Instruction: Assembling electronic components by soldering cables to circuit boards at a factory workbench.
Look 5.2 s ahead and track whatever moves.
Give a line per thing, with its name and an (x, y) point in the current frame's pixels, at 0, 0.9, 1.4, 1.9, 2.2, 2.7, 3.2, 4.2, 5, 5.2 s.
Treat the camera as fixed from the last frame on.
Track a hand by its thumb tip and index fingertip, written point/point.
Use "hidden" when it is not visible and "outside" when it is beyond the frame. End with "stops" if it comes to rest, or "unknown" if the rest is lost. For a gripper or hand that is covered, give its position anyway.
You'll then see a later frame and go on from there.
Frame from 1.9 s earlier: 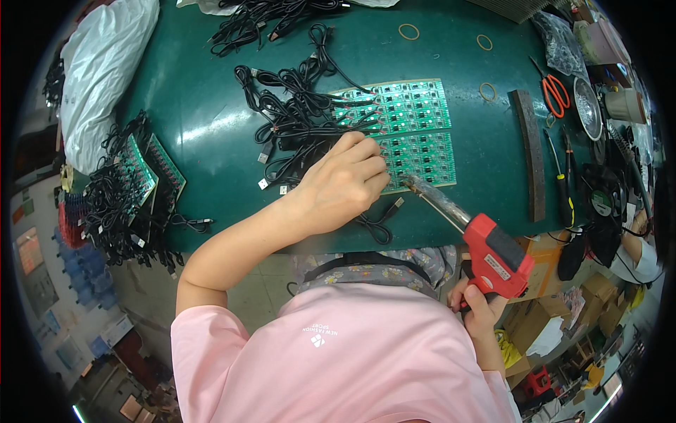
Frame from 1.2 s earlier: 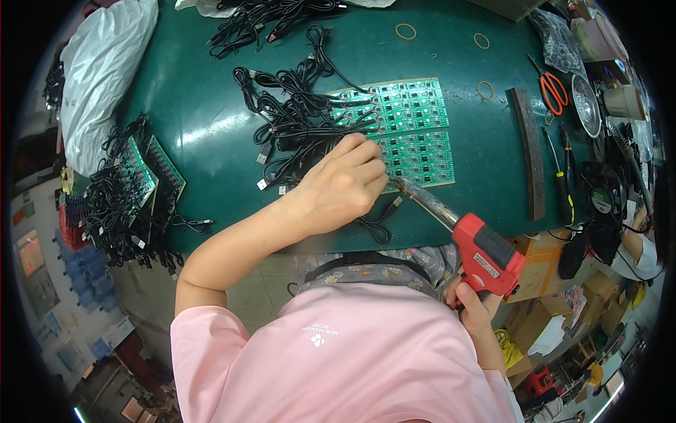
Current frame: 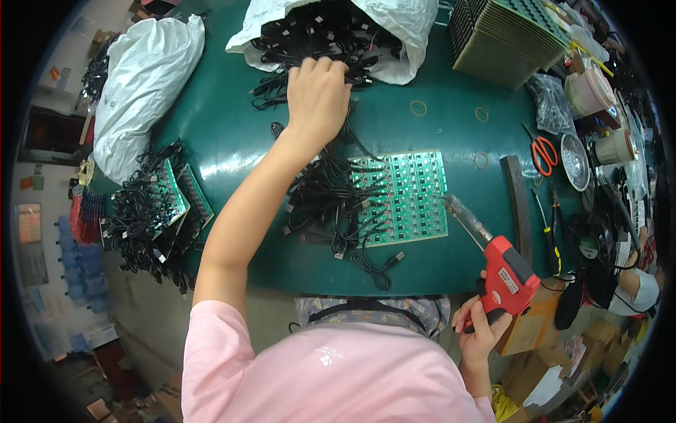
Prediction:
red soldering gun: (507, 273) (523, 263) (531, 264) (540, 265) (527, 217) (522, 199) (536, 195) (522, 189) (546, 201) (521, 189)
bundled black USB cable: hidden hidden (375, 73) (361, 92) (390, 125) (412, 185) (405, 116) (420, 157) (447, 214) (473, 220)
left hand: (347, 87)/(346, 76) (367, 63)/(351, 65) (377, 53)/(365, 59) (370, 66)/(368, 62) (387, 169)/(412, 172) (409, 186)/(429, 165) (398, 116)/(407, 105) (410, 149)/(413, 106) (367, 105)/(371, 84) (451, 218)/(465, 202)
right hand: (477, 300)/(486, 272) (490, 288)/(501, 261) (497, 285)/(509, 260) (504, 284)/(515, 258) (473, 243)/(495, 212) (457, 225)/(486, 192) (469, 214)/(502, 186) (446, 214)/(486, 182) (477, 212)/(512, 188) (453, 216)/(487, 186)

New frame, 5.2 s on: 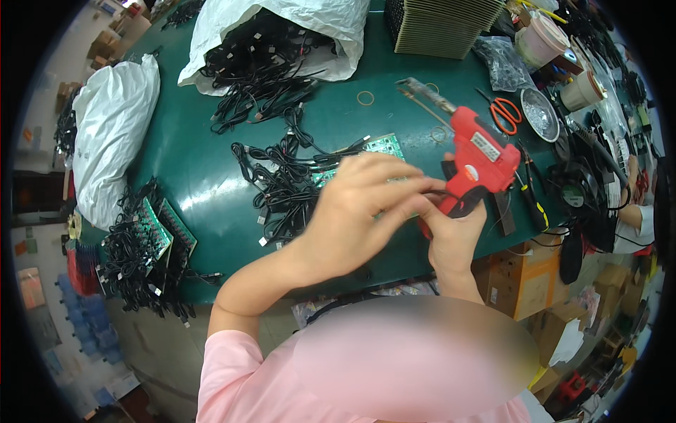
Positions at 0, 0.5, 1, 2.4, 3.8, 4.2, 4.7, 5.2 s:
red soldering gun: (481, 153) (480, 177) (453, 187) (482, 240) (462, 268) (474, 266) (477, 261) (485, 247)
green circuit board panel with cables: (375, 151) (375, 151) (375, 151) (375, 151) (375, 151) (375, 151) (360, 190) (360, 173)
bundled black USB cable: (435, 195) (405, 212) (371, 236) (280, 233) (283, 231) (282, 231) (282, 232) (281, 221)
left hand: (409, 198)/(420, 178) (401, 207)/(401, 198) (390, 242)/(390, 233) (350, 224)/(351, 216) (356, 234)/(353, 230) (355, 235)/(352, 231) (354, 226)/(352, 223) (358, 216)/(356, 213)
right hand: (416, 195)/(446, 158) (408, 216)/(443, 178) (403, 236)/(407, 230) (469, 270)/(468, 243) (452, 301)/(452, 281) (461, 301)/(465, 270) (461, 296)/(460, 269) (468, 278)/(467, 252)

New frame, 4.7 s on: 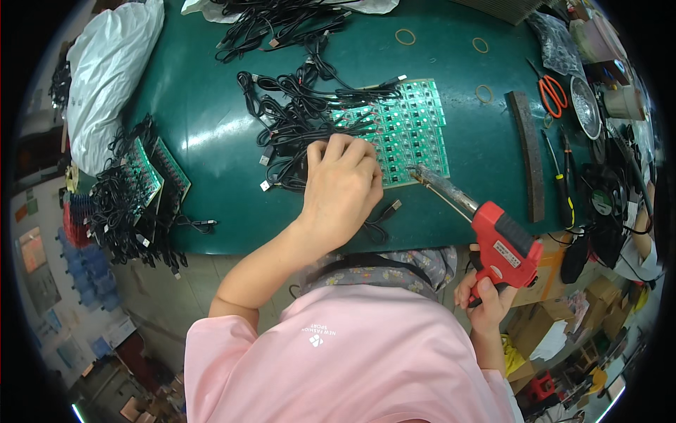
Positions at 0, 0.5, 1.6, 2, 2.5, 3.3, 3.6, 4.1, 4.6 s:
red soldering gun: (504, 243) (515, 229) (513, 235) (505, 245) (489, 257) (484, 254) (483, 253) (480, 251) (490, 252)
green circuit board panel with cables: (395, 135) (391, 121) stops
right hand: (482, 278)/(483, 247) (493, 260)/(494, 229) (489, 264)/(484, 232) (482, 274)/(479, 240) (466, 285)/(465, 254) (461, 284)/(461, 256) (461, 283)/(462, 255) (459, 281)/(460, 258) (467, 282)/(463, 262)

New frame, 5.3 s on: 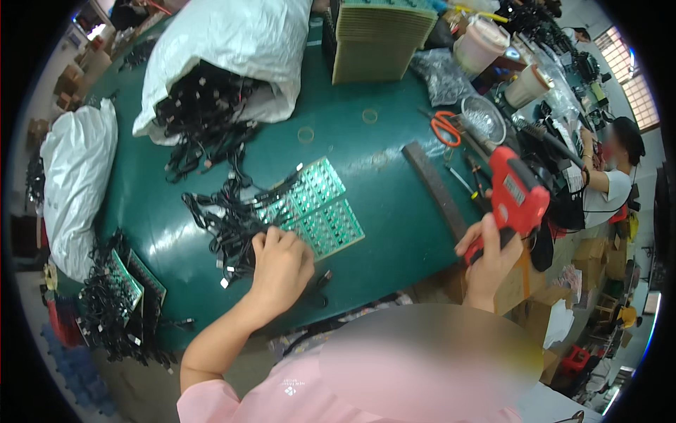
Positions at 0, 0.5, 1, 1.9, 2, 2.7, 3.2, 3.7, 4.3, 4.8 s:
red soldering gun: (514, 194) (494, 169) (440, 200) (439, 196) (447, 197) (433, 195) (396, 214) (397, 207) (424, 174) (396, 163)
bundled black USB cable: (277, 191) (277, 191) (277, 191) (277, 191) (277, 191) (277, 191) (277, 191) (277, 191) (300, 185) (149, 197)
bundled black USB cable: hidden hidden hidden (233, 117) (233, 118) (276, 232) (299, 226) (272, 260) (189, 224) (189, 224)
left hand: (307, 260)/(306, 257) (311, 310)/(291, 244) unknown
right hand: (488, 215)/(488, 201) (472, 187)/(470, 177) (410, 230)/(407, 207) (409, 225)/(407, 204) (415, 226)/(414, 203) (384, 236)/(399, 202) (350, 256)/(354, 239) (351, 249)/(354, 241) (379, 203)/(392, 173) (356, 192)/(366, 166)

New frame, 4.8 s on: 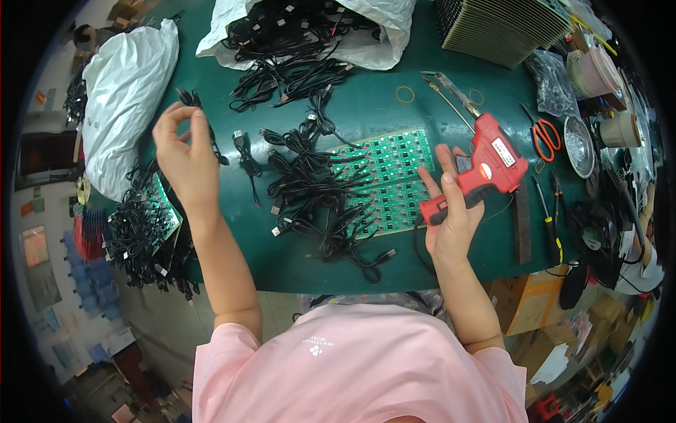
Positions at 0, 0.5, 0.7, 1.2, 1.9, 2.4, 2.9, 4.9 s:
red soldering gun: (494, 159) (502, 162) (502, 170) (508, 219) (490, 213) (491, 211) (500, 205) (500, 237)
green circuit board panel with cables: (384, 185) (390, 186) (394, 198) (395, 207) stops
bundled black USB cable: (205, 125) (226, 127) stops
left hand: (196, 111)/(193, 110) (375, 152)/(372, 144) (376, 170)/(375, 162) (385, 157)/(383, 154) (385, 159)/(383, 153) (386, 159)/(383, 153) (384, 160)/(384, 154) (388, 163)/(391, 157)
right hand: (447, 175)/(461, 148) (452, 179)/(466, 152) (455, 188)/(467, 161) (487, 246)/(480, 224) (467, 243)/(463, 232) (470, 244)/(469, 230) (475, 231)/(473, 206) (468, 267)/(477, 236)

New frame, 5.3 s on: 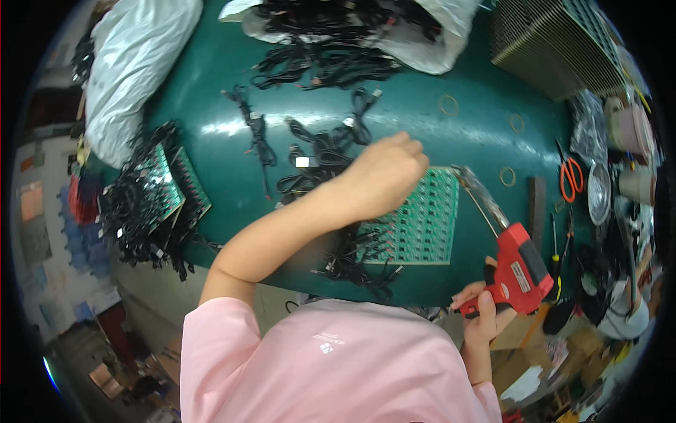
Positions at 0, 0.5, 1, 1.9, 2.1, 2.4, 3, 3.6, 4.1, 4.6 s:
red soldering gun: (520, 269) (529, 264) (527, 263) (517, 269) (509, 273) (501, 269) (500, 265) (497, 264) (512, 268) (507, 220)
bundled black USB cable: (261, 142) (259, 132) hidden hidden (368, 115) (364, 116) stops
left hand: (412, 176)/(415, 170) (259, 178)/(271, 178) (265, 174)/(265, 168) (388, 144)/(395, 137) (409, 186)/(415, 180) stops
right hand: (486, 288)/(493, 258) (500, 282)/(505, 252) (494, 282)/(502, 252) (481, 290)/(492, 258) (479, 297)/(486, 266) (471, 295)/(474, 268) (469, 292)/(472, 267) (467, 291)/(469, 273) (479, 292)/(480, 266) (481, 241)/(477, 210)

